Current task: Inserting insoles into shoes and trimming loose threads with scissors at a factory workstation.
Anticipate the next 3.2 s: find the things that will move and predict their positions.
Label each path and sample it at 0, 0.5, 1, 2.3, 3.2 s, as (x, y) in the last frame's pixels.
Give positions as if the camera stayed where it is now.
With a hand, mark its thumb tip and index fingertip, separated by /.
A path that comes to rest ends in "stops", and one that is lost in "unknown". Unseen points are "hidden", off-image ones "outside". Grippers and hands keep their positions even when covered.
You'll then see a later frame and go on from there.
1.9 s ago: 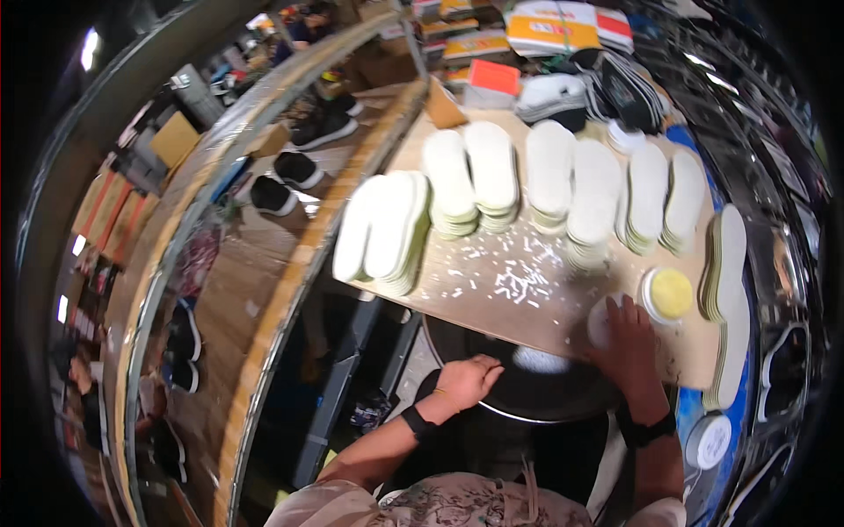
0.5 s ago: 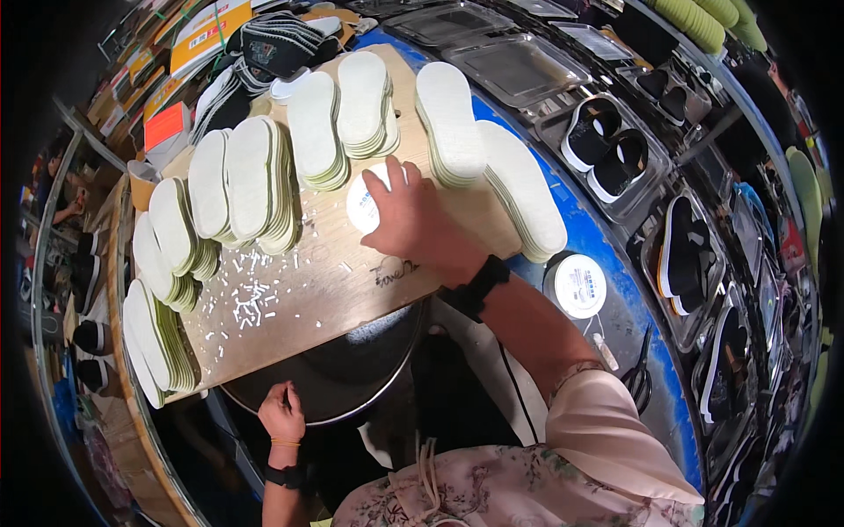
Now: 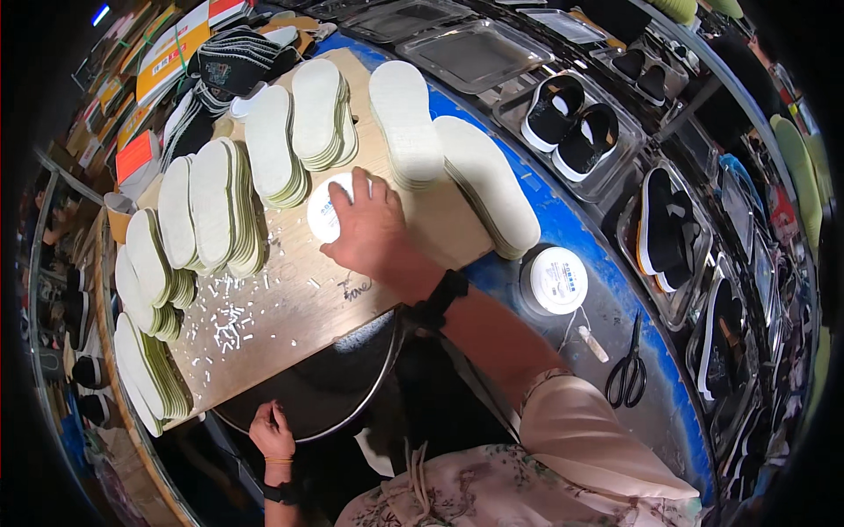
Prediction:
pair of black slip-on shoes with tan trim: (570, 128) (555, 113) (558, 130) (270, 399) (261, 523)
black scissors: (628, 369) hidden hidden (616, 392) (266, 522)
left hand: (275, 404)/(278, 407) (285, 398)/(283, 393) (290, 400)/(290, 399) (287, 396)/(290, 389) (263, 516)/(251, 488)
right hand: (333, 241)/(342, 182) (571, 113)/(580, 94) (612, 141)/(613, 119) (641, 332)/(645, 322) (293, 484)/(277, 439)

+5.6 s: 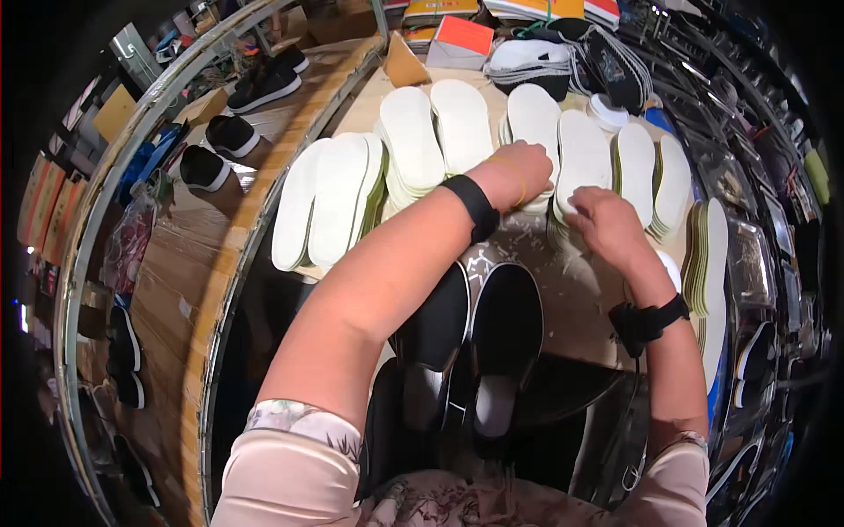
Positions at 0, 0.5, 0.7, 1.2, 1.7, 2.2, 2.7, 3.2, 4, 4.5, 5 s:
pair of black slip-on shoes with tan trim: (468, 349) (468, 349) (468, 349) (468, 349) (471, 347) (472, 345) (321, 422) (187, 225) (222, 130) stops
pair of black shoes with orange soles: (754, 365) (754, 365) (754, 365) (754, 365) (754, 365) (754, 365) (754, 365) (754, 365) (754, 365) (754, 365) (746, 297)
white and green insole: (533, 125) (504, 74) (343, 296) (401, 501) (432, 366) (432, 400) hidden hidden hidden hidden hidden
white and green insole: (583, 158) (695, 155) (680, 338) outside (506, 402) (496, 391) (308, 474) hidden hidden hidden hidden
left hand: (537, 192)/(536, 177) (457, 75)/(442, 86) (181, 279)/(227, 271) (405, 519)/(410, 504) (441, 390)/(443, 388) (483, 381)/(464, 377) (299, 417)/(305, 396) (175, 217)/(172, 209) (231, 178)/(223, 178) (405, 353)/(409, 341) (480, 394)/(480, 380)
right hand: (571, 222)/(579, 217) (763, 245)/(762, 228) (772, 402)/(776, 378) outside (533, 421)/(525, 410) (506, 401)/(506, 398) (576, 414)/(577, 408) (531, 403)/(533, 402) (528, 413)/(532, 413) (709, 357)/(718, 347) (751, 300)/(757, 299)

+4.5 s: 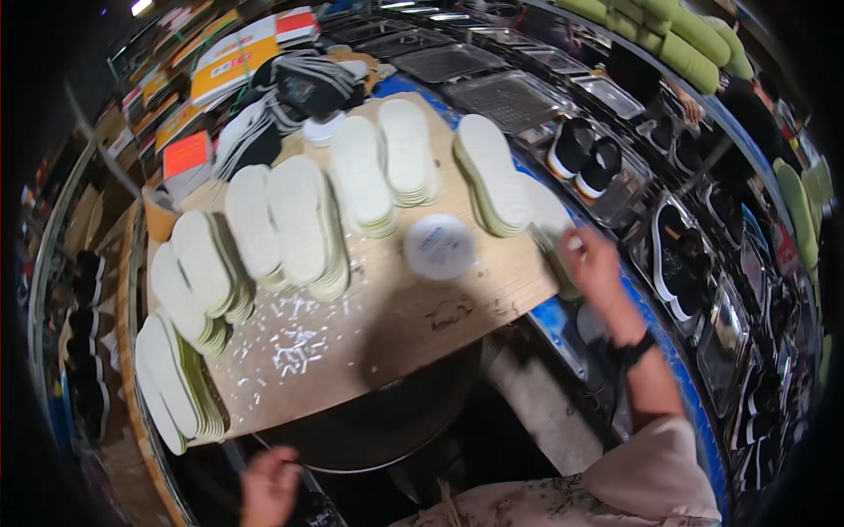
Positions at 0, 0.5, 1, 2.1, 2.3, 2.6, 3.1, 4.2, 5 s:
pair of black shoes with orange soles: (584, 155) (589, 155) (557, 321) (346, 455) (341, 452) outside outside outside outside
black scissors: hidden hidden hidden (651, 404) (653, 390) (625, 399) (448, 465) (408, 500) (403, 484)
left hand: (285, 462)/(282, 450) (378, 446)/(369, 435) (371, 437)/(366, 426) (373, 428)/(340, 428) (348, 426)/(340, 432) (324, 509)/(314, 506) outside outside/(313, 518) outside
right hand: (566, 254)/(569, 237) (587, 159)/(593, 153) (641, 366)/(666, 347) (655, 394)/(665, 387) (665, 379)/(673, 361) (621, 393)/(608, 368) (462, 484)/(445, 453) (436, 516)/(417, 491) (418, 498)/(398, 480)

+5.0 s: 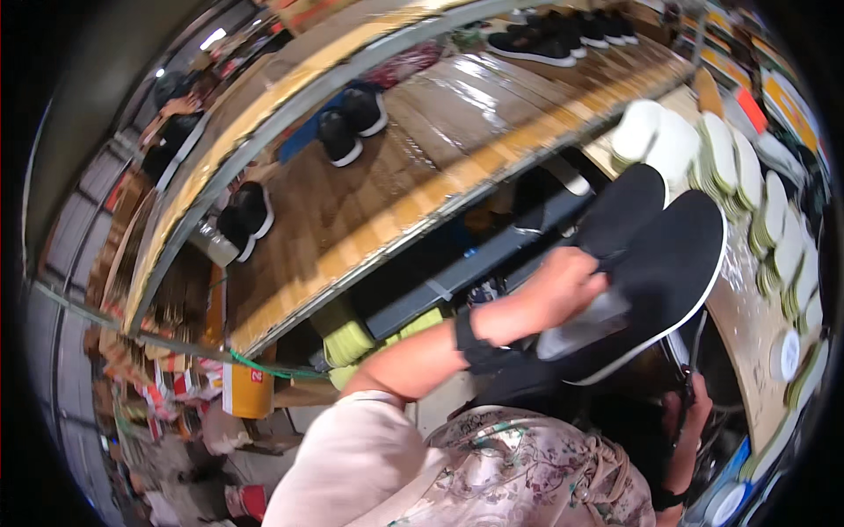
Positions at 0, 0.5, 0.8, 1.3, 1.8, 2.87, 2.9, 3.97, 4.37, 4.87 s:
pair of black shoes with orange soles: (633, 270) (300, 159) (312, 162) (340, 171) (390, 188) stops
pair of black slip-on shoes with tan trim: hidden hidden hidden hidden hidden (735, 344) (737, 346) (653, 342) (671, 355) (696, 368)
black scissors: (683, 375) (685, 347) (700, 400) hidden hidden (715, 426) (714, 430) (707, 361) (713, 365) (729, 422)
left hand: (593, 276)/(585, 279) (278, 152)/(269, 145) (495, 184)/(498, 186) (672, 354)/(673, 351) (679, 360)/(681, 354) (690, 334)/(671, 319) (692, 337)/(675, 321) (602, 339)/(628, 319) (599, 346)/(624, 333) (655, 352)/(670, 346)
right hand: (668, 392)/(683, 371) (671, 380)/(676, 370) (686, 419)/(702, 402) unknown

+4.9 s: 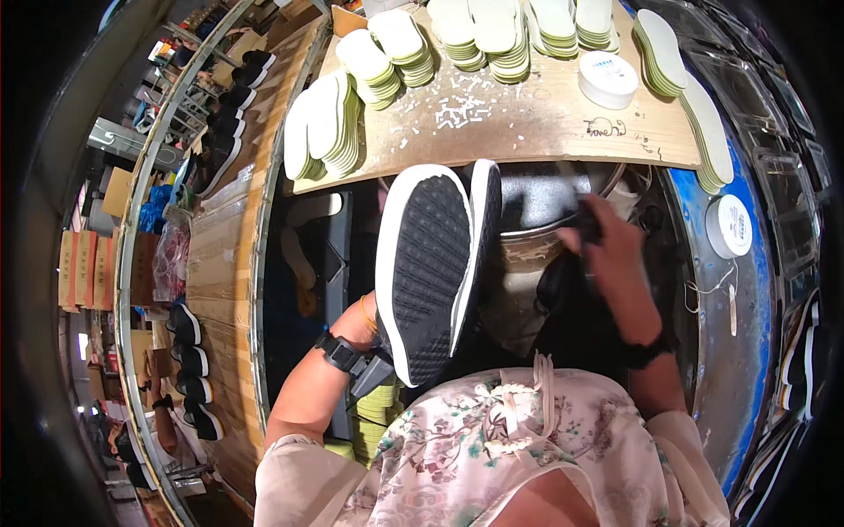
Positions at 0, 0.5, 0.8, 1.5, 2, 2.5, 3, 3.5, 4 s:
pair of black slip-on shoes with tan trim: (435, 267) (421, 227) (437, 235) (425, 225) (466, 189) (484, 205) stops
black scissors: (580, 227) (730, 376) (730, 375) (733, 373) (733, 373) (733, 373) (733, 373) (733, 373) hidden
white and green insole: (662, 49) (662, 49) (662, 49) (662, 49) (662, 49) (662, 49) (654, 38) outside (325, 220)
white and green insole: (708, 129) (708, 129) (708, 129) (708, 129) (708, 129) (708, 129) (700, 110) (729, 111) (687, 185)
left hand: (433, 275)/(453, 248) (430, 239)/(452, 216) (436, 244)/(461, 220) (419, 212)/(457, 195) (461, 218)/(456, 202) (594, 165)/(582, 155) (676, 80)/(653, 64) outside (199, 235)/(208, 217)
right hand: (565, 231)/(582, 199) (741, 368)/(751, 361) (669, 233)/(670, 215) (500, 233)/(502, 193) (505, 230)/(527, 165) (708, 176)/(709, 152) (720, 172)/(712, 156) (765, 177)/(761, 160) (806, 220)/(800, 200)

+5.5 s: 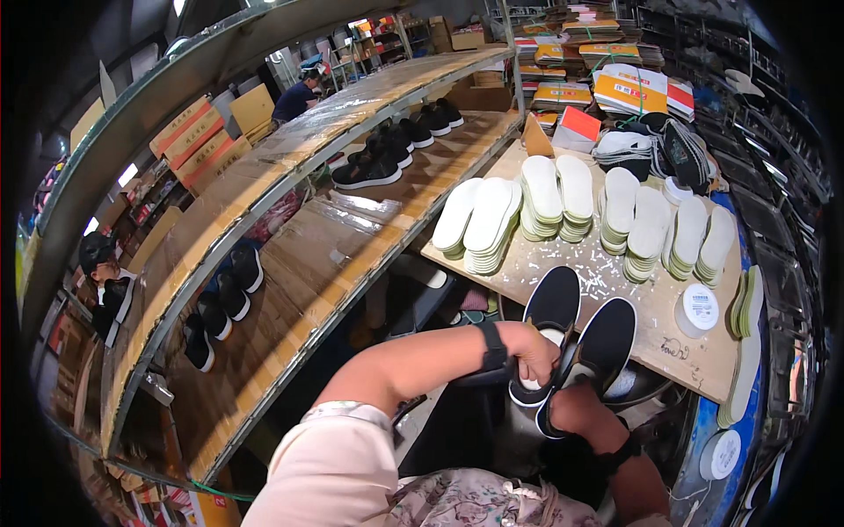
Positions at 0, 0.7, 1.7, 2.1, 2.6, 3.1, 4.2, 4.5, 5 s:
pair of black slip-on shoes with tan trim: (574, 349) (533, 251) (417, 157) (399, 143) stops
pair of black slip-on shoes with white rims: hidden hidden hidden hidden hidden hidden (575, 354) (580, 352) (555, 319)
white and green insole: (541, 356) (487, 230) hidden hidden hidden hidden hidden hidden hidden
white and green insole: (578, 379) (560, 257) hidden hidden hidden hidden hidden hidden hidden
stack of white and green insoles: (748, 303) (748, 303) (753, 310) (751, 293) (739, 326) (731, 337) stops
left hand: (537, 388)/(537, 381) (530, 318)/(500, 292) (559, 223)/(561, 222) (744, 305)/(739, 297) (733, 349)/(734, 334) (638, 378)/(648, 367) (563, 349)/(543, 348) (599, 387)/(575, 367) (567, 348)/(557, 355)
right hand: (553, 409)/(558, 412) (643, 403)/(645, 403) (771, 318)/(785, 322) (740, 294)/(763, 300) (730, 337)/(753, 319) unknown

